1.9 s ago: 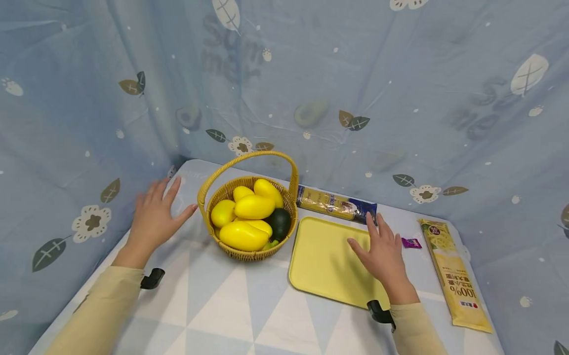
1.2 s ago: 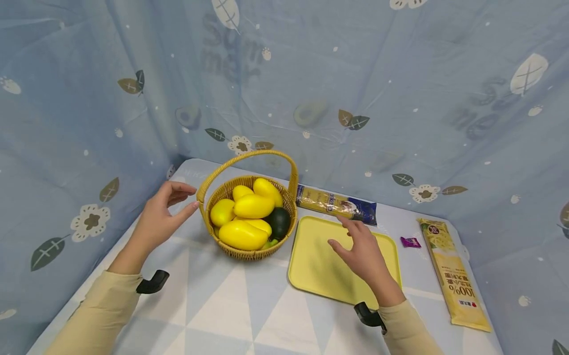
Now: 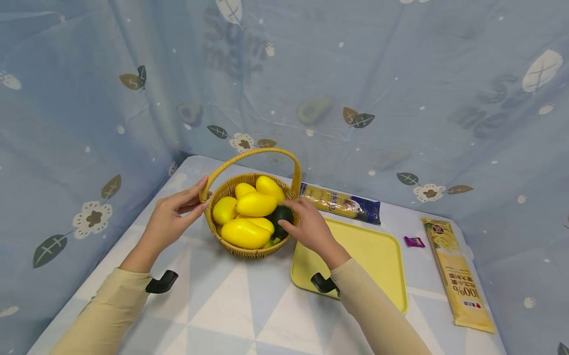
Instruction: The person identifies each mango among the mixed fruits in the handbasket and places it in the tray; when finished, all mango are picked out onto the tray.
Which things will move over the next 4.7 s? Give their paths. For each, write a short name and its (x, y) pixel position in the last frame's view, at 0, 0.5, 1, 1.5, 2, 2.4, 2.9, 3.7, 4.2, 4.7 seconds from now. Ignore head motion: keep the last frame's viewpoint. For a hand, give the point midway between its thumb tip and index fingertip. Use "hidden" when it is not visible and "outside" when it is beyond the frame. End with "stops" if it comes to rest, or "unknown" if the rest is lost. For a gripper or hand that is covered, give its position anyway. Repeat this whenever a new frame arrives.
yellow mango: (256, 204) (254, 205) (250, 205) (251, 203) (256, 203) (271, 205) (303, 211) (319, 224) stops
right hand: (277, 213) (257, 205) (250, 205) (250, 203) (255, 203) (269, 204) (301, 211) (317, 223) stops

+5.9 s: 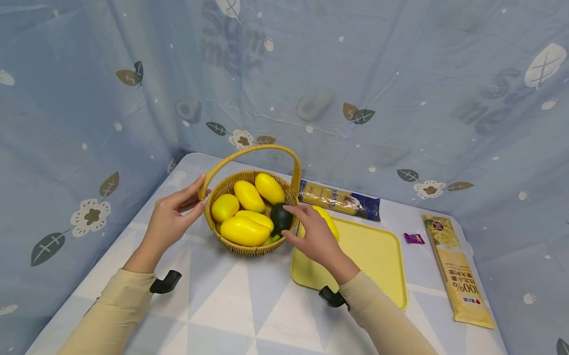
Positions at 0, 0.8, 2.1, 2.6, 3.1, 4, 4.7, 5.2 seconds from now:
yellow mango: (244, 231) (242, 231) (253, 226) (281, 227) (319, 225) (356, 229) stops
right hand: (281, 221) (238, 230) (250, 228) (277, 228) (315, 227) (355, 226) stops

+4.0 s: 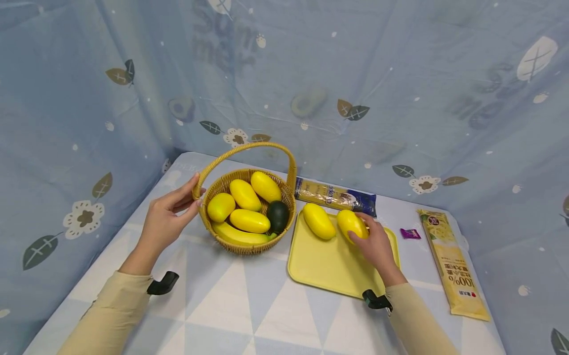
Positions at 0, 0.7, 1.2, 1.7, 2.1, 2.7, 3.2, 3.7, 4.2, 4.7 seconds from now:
right hand: (351, 223) (350, 223) (352, 222) (352, 221) (340, 218) (306, 213) (271, 210) (251, 210) (242, 219) (240, 221)

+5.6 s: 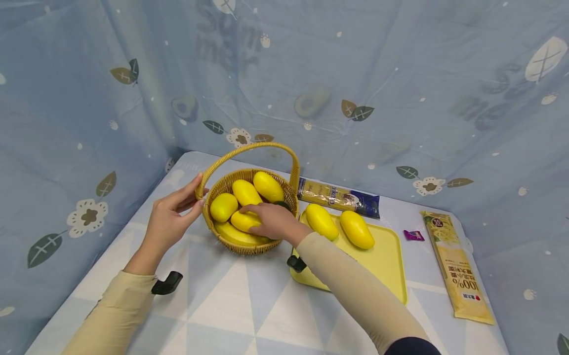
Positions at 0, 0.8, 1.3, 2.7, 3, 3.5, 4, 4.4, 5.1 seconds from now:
yellow mango: (246, 221) (255, 220) (287, 219) (392, 237) (390, 239) stops
right hand: (241, 221) (251, 219) (281, 220) (388, 235) stops

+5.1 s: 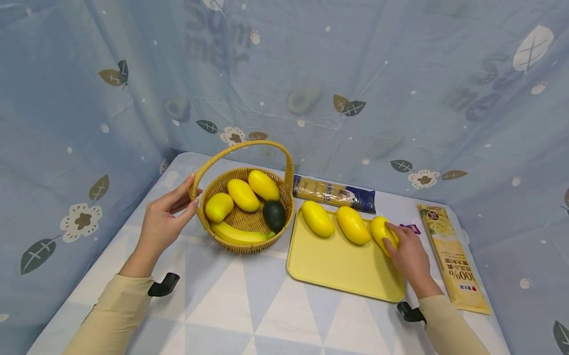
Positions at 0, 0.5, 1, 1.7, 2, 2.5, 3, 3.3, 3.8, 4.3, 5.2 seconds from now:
right hand: (384, 233) (383, 228) (362, 223) (320, 211) (300, 203) (275, 191) (257, 182) (253, 180) (253, 182) (253, 188) (255, 180)

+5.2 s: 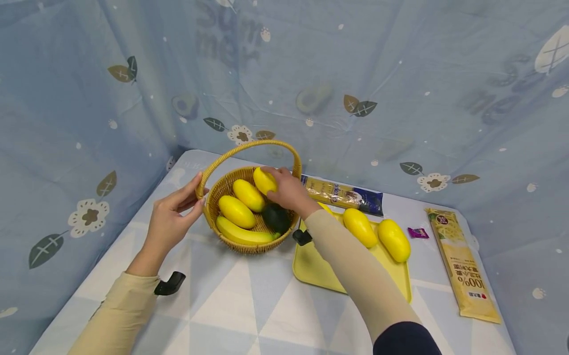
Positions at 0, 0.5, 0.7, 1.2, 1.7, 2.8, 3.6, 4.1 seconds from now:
yellow mango: (266, 182) (272, 185) (276, 190) (295, 208) (322, 236) (319, 259) (322, 258) (324, 257)
right hand: (261, 180) (266, 180) (270, 184) (291, 202) (318, 229) (316, 252) (322, 249) (325, 249)

